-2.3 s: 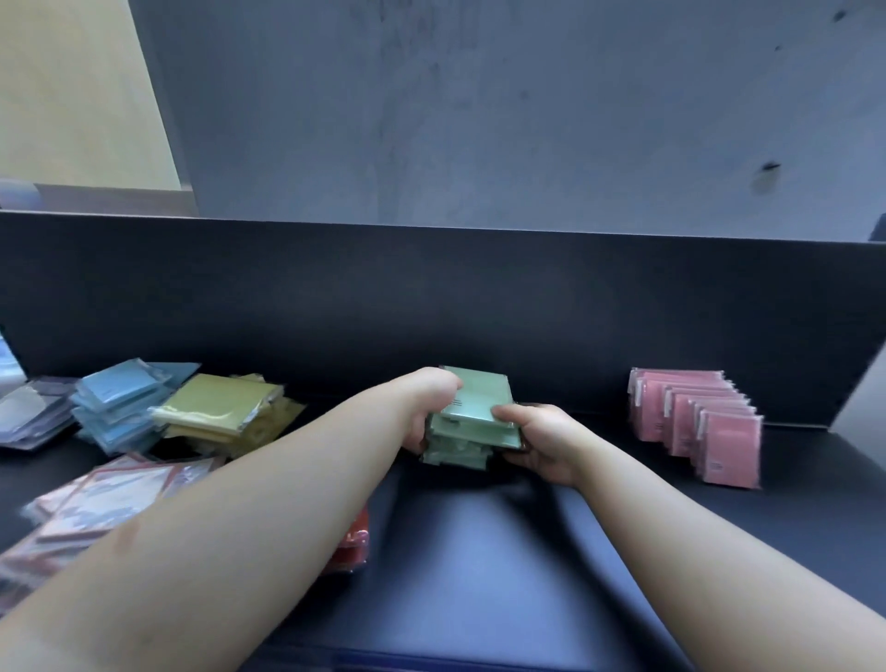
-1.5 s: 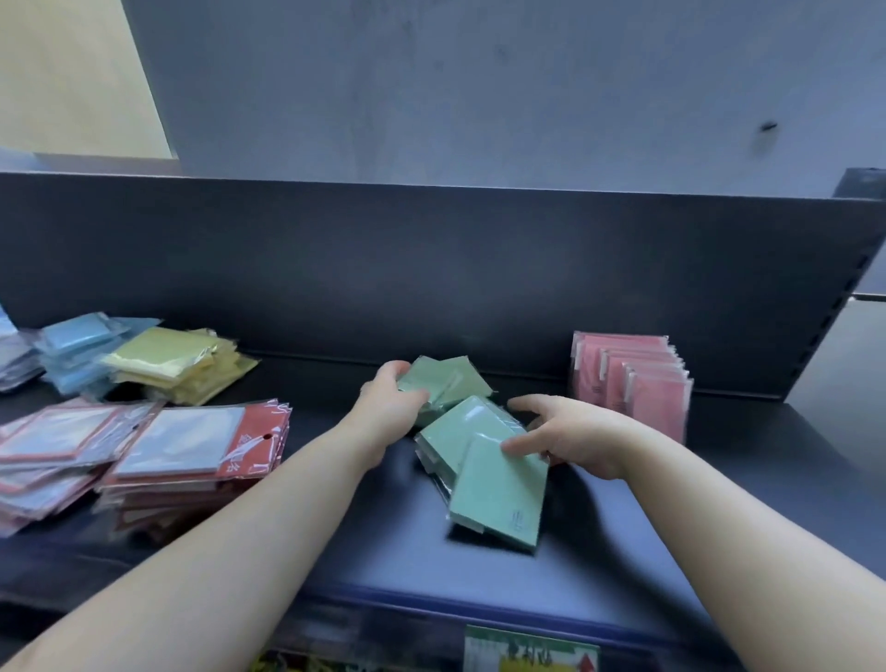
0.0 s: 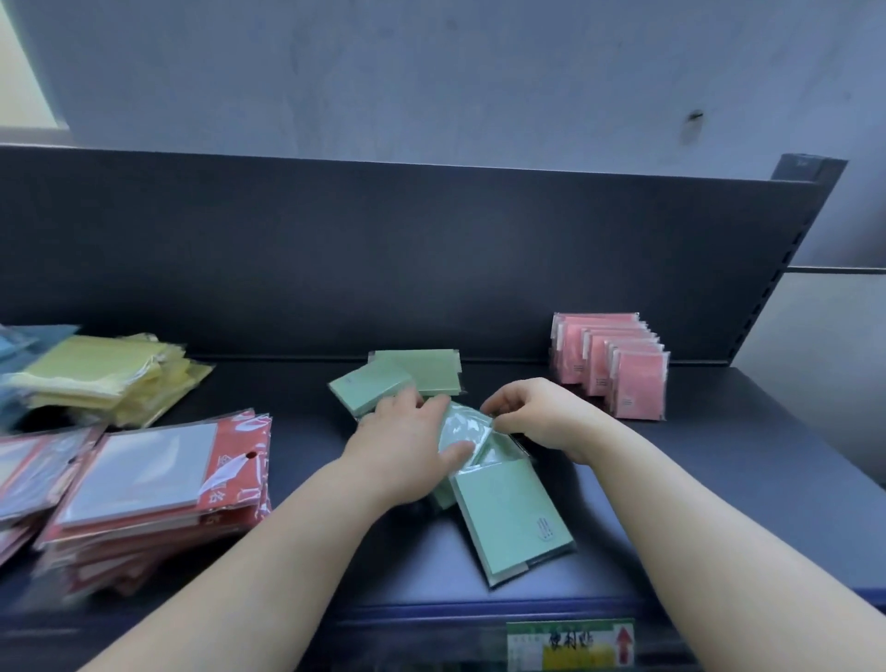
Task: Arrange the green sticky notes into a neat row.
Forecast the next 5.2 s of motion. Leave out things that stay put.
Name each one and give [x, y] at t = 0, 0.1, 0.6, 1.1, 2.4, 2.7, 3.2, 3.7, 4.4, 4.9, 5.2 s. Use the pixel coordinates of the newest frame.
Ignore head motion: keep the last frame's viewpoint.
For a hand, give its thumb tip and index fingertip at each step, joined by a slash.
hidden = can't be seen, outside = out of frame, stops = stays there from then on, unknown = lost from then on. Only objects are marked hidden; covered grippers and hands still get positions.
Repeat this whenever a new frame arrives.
square green sticky note pack: hidden hidden [425, 428] [404, 474] [402, 485] stops
wide green sticky note pack: [473, 436] [473, 441] [474, 457] [531, 426] [405, 368] [441, 373] [480, 399] [457, 398] [460, 400] [452, 389] [455, 392]
wide green sticky note pack: [418, 370] [418, 370] [418, 370] [418, 370] [418, 370] [402, 349] [441, 378] [433, 375] [450, 359] [452, 354] [463, 355]
wide green sticky note pack: hidden hidden hidden hidden hidden hidden [400, 371] [391, 380] [414, 335] [430, 321] [456, 339]
left hand: [472, 437]/[446, 386] [481, 455]/[439, 394] [427, 456]/[416, 381] [448, 439]/[436, 430] [379, 404]/[355, 383] [382, 405]/[349, 384] [386, 402]/[391, 384] [369, 386]/[383, 372] [401, 372]/[417, 362] [394, 338]/[416, 316] [433, 344]/[447, 335]
right hand: [498, 425]/[479, 414] [491, 428]/[472, 413] [479, 455]/[492, 417] [545, 420]/[551, 412] [421, 346]/[421, 341] [458, 353]/[460, 346] [494, 380]/[488, 388] [477, 370]/[470, 369] [477, 369]/[470, 366] [466, 364]/[469, 358] [463, 379]/[483, 313]

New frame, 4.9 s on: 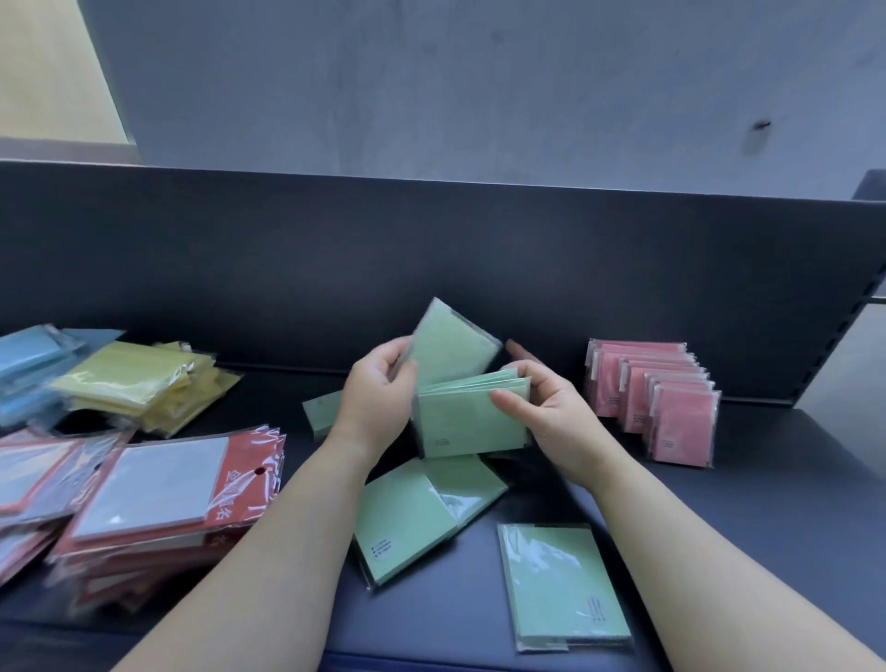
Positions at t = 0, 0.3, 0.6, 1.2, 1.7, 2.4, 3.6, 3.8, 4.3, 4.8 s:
square green sticky note pack: [401, 520] [401, 520] [401, 520] [401, 520] [401, 520] [401, 520] [401, 520] [401, 520] [401, 520] [396, 485]
square green sticky note pack: [467, 486] [467, 486] [467, 486] [467, 486] [467, 486] [467, 486] [467, 486] [467, 486] [446, 476] [468, 461]
wide green sticky note pack: [471, 418] [475, 421] [473, 419] [534, 365] [525, 389] [531, 387] [526, 375] [526, 372] [529, 364] [529, 364]
wide green sticky note pack: [469, 385] [481, 387] [473, 385] [543, 327] [526, 355] [527, 356] [525, 344] stops
wide green sticky note pack: [451, 345] [478, 365] [473, 367] [548, 317] [525, 345] [522, 347] [523, 339] stops
left hand: [414, 360]/[437, 340] [453, 370]/[469, 361] [417, 348]/[431, 358] [448, 380]/[450, 353] [448, 414]/[418, 389] [472, 386]/[483, 356] [490, 394]/[489, 361] [478, 366]/[458, 333] [425, 449]/[396, 414] [395, 490]/[378, 454]
right hand: [487, 393]/[490, 387] [484, 409]/[508, 340] [487, 418]/[516, 340] [553, 366]/[580, 323] [540, 387]/[545, 355] [546, 387]/[545, 343] [535, 393]/[578, 349] [543, 381]/[579, 328] [434, 495]/[451, 464] [471, 488]/[477, 437]

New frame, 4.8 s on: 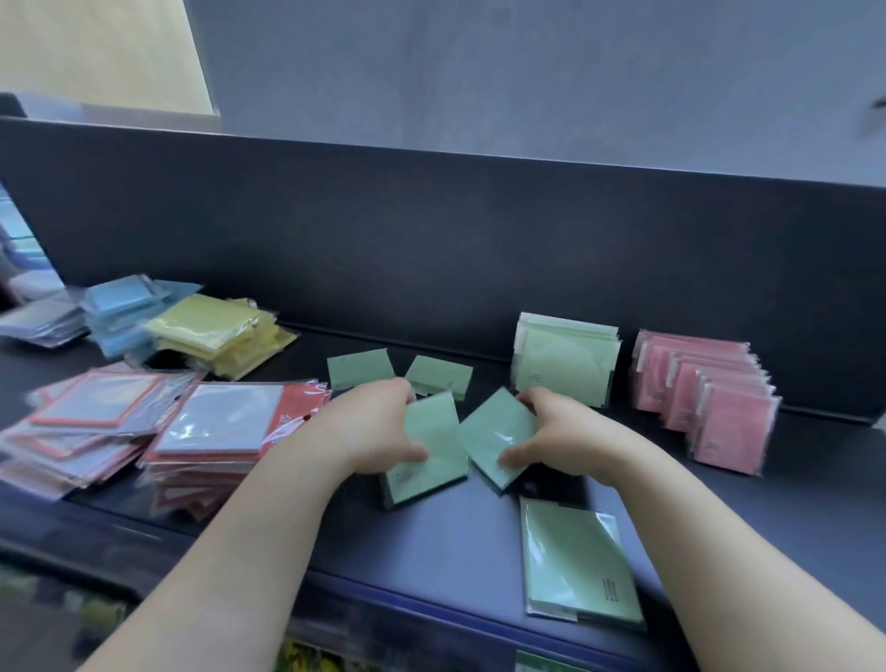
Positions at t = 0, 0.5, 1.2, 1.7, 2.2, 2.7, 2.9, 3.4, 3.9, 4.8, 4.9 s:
square green sticky note pack: [579, 561] [579, 561] [569, 562] [557, 425] [561, 417] [579, 383] [580, 386] [573, 380] stops
square green sticky note pack: [426, 446] [486, 387] [514, 401] [512, 397] [564, 383] [581, 347] stops
square green sticky note pack: [498, 435] [550, 400] [514, 401] [519, 400] [563, 390] [582, 353] stops
small green sticky note pack: [360, 369] [360, 369] [360, 369] [360, 369] [360, 369] [360, 369] [360, 369] [360, 369] [345, 366] [461, 425] [475, 423]
small green sticky note pack: [439, 377] [439, 377] [439, 377] [439, 377] [439, 377] [439, 377] [439, 377] [437, 377] [435, 376] [549, 419] [573, 406]
left hand: [426, 453]/[413, 417] [470, 379]/[489, 368] [510, 390]/[508, 373] [522, 336]/[531, 382] [528, 333]/[548, 376] [559, 397]/[566, 354] [554, 402]/[551, 351] [472, 347]/[468, 315] [390, 383]/[381, 365] [493, 423]/[451, 383] [509, 421]/[462, 381]
right hand: [498, 461]/[510, 414] [577, 418]/[568, 401] [567, 596]/[526, 496] [560, 431]/[579, 394] [555, 428]/[577, 378] [572, 403]/[619, 356] [575, 407]/[611, 363] [545, 422]/[542, 364] [440, 411]/[445, 381] [549, 458]/[568, 372] [564, 441]/[602, 359]

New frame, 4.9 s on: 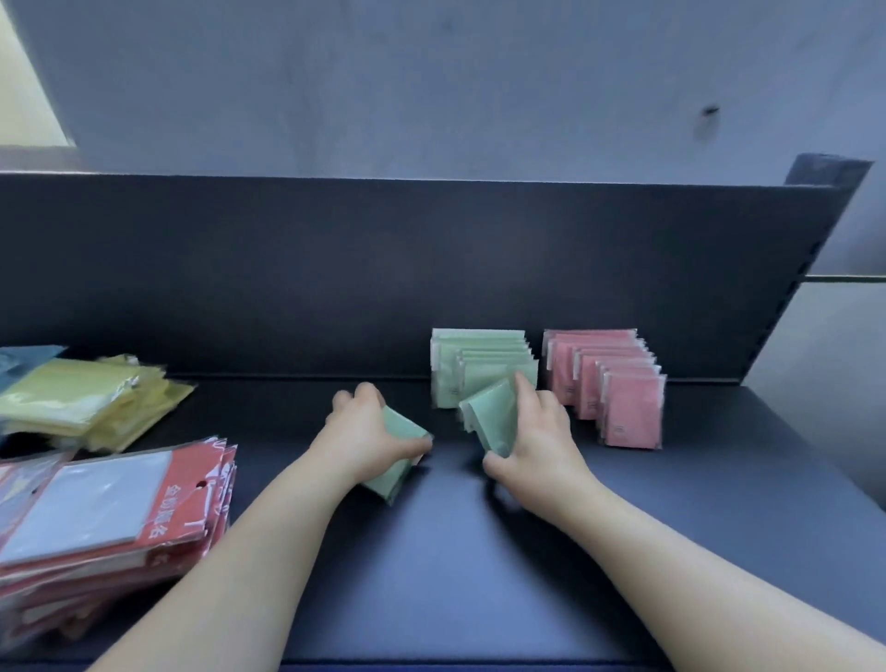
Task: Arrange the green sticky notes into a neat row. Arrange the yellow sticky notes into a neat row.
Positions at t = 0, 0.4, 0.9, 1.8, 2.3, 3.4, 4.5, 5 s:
small green sticky note pack: [396, 452] [421, 454] [505, 412] stops
small green sticky note pack: [491, 416] [513, 398] [511, 374] stops
stack of red and white note packs: [108, 515] [108, 515] [108, 515] [108, 515] [108, 515] [219, 453] [207, 462] [268, 415]
left hand: [433, 441]/[382, 408] [430, 424]/[418, 412] [487, 403]/[491, 391] [480, 406]/[463, 374] [362, 437]/[351, 396] [145, 498]/[185, 450] [173, 439]/[194, 449] [239, 443]/[237, 358]
right hand: [488, 451]/[513, 364] [489, 420]/[543, 350] [529, 385]/[554, 349] [514, 418]/[550, 346] [392, 480]/[371, 447] [253, 448]/[289, 407] [176, 476]/[177, 458] [261, 461]/[272, 366]

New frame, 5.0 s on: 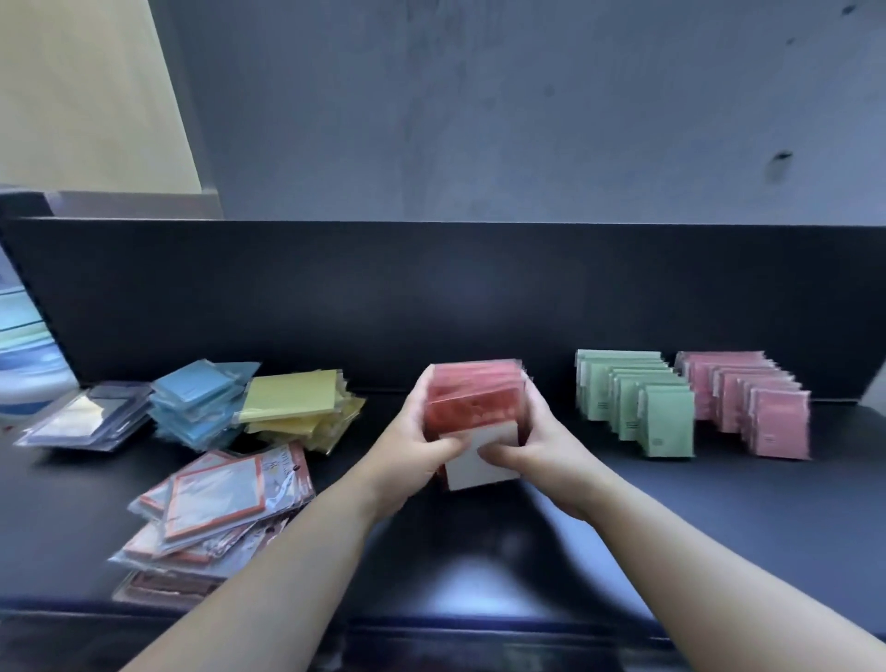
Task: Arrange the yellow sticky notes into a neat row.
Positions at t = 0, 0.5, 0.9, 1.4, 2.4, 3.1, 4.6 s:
stack of red and white note packs: [475, 420] [476, 421] [521, 434] [523, 438] [132, 442] [45, 508] [53, 488]
wide yellow sticky note pack: [289, 395] [289, 395] [289, 395] [289, 395] [289, 395] [289, 395] [411, 395]
left hand: [468, 440]/[455, 370] [490, 444]/[468, 390] [531, 454]/[499, 405] [514, 469]/[482, 414] [21, 457]/[57, 445] [73, 441]/[76, 396] [396, 394]/[388, 417]
right hand: [484, 457]/[485, 377] [475, 461]/[485, 394] [515, 474]/[522, 411] [499, 497]/[500, 437] [140, 403]/[169, 400] [247, 440]/[239, 432] [419, 411]/[418, 398]

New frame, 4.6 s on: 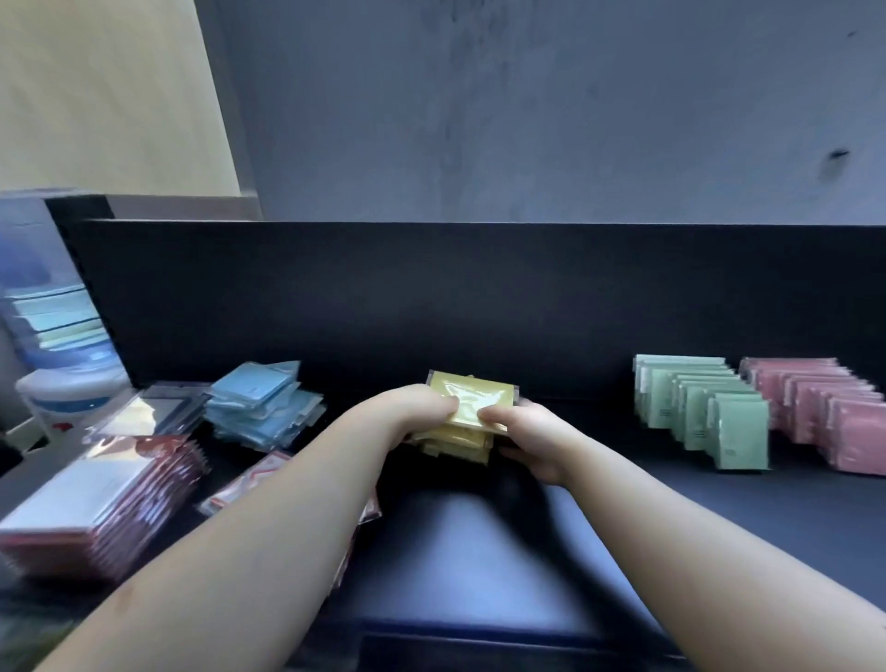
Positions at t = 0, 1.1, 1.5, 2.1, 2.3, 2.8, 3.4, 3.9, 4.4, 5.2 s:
wide yellow sticky note pack: [471, 399] [546, 400] [504, 382] [512, 390] [503, 393] [527, 397] [466, 379] [458, 385] [456, 384] [496, 398]
small yellow sticky note pack: hidden [731, 413] [704, 406] [774, 489] [820, 515] stops
wide yellow sticky note pack: hidden [621, 435] [621, 435] [621, 435] [621, 435] [629, 400] [528, 398] [520, 396] [516, 399] [530, 408]
square yellow sticky note pack: hidden hidden hidden hidden hidden [581, 438] [606, 434] [711, 568] stops
square yellow sticky note pack: hidden hidden hidden hidden hidden hidden hidden [631, 442] [629, 511] [637, 551]
small yellow sticky note pack: hidden hidden hidden hidden hidden hidden hidden hidden [603, 444] [624, 484]
wide yellow sticky note pack: [454, 445] [711, 466] stops
left hand: [454, 399]/[445, 421] [523, 399]/[525, 392] [481, 387]/[487, 376] [486, 387]/[497, 378] [474, 393]/[485, 381] [501, 387]/[515, 375] [470, 395]/[469, 386] [466, 384]/[465, 390] [470, 394]/[464, 390] [481, 397]/[486, 400]
right hand: [479, 416]/[476, 403] [616, 389]/[590, 407] [606, 426]/[601, 409] [659, 452]/[652, 468] [631, 445]/[619, 416] [606, 420]/[583, 386] [586, 466]/[574, 409] [587, 475]/[575, 456] [597, 539]/[571, 509] [620, 480]/[628, 472]

